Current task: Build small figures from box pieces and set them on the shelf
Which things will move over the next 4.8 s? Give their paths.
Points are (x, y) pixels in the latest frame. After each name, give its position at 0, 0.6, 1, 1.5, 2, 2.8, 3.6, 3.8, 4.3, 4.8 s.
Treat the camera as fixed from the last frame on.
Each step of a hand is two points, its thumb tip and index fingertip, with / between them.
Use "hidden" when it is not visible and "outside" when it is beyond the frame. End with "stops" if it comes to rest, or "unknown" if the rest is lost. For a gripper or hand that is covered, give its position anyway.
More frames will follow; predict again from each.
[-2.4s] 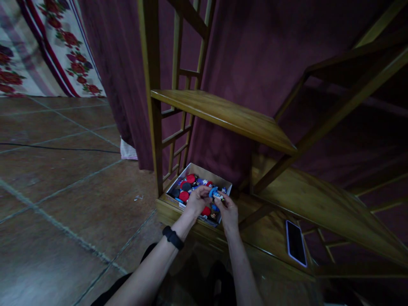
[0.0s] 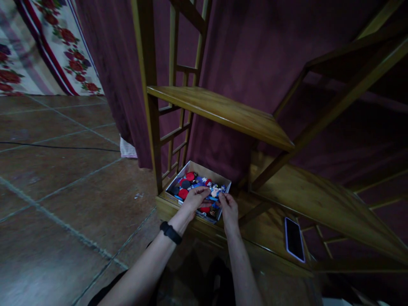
small blue and white figurine: (215, 194) (214, 196) (214, 196) (214, 195) (211, 195) (212, 195) (212, 193) (211, 193) (211, 191) (208, 187)

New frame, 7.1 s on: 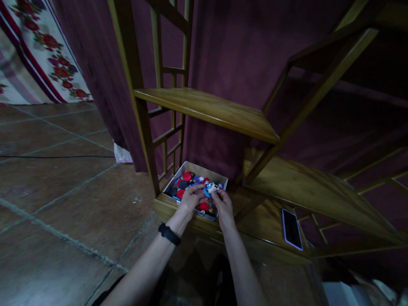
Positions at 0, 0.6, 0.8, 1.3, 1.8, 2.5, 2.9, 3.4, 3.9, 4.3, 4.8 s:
left hand: (208, 191)/(206, 187) (207, 191)/(205, 189) (206, 191)/(205, 189) (207, 191)/(204, 189) (207, 190)/(204, 187) (208, 193)/(206, 188) (204, 188)/(202, 185) (202, 187)/(201, 187) (202, 188)/(200, 189) (203, 192)/(201, 190) (203, 195)/(200, 193)

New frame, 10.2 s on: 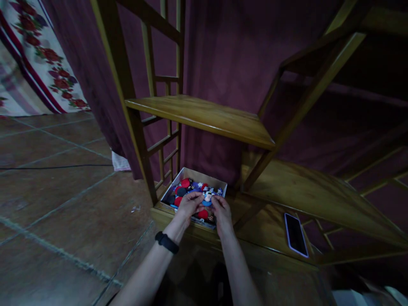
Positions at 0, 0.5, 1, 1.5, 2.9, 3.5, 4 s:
left hand: (206, 195)/(204, 196) (207, 199)/(203, 198) (203, 200)/(201, 197) (206, 201)/(203, 197) (212, 204)/(213, 198) (205, 200)/(203, 194) (199, 193)/(200, 195)

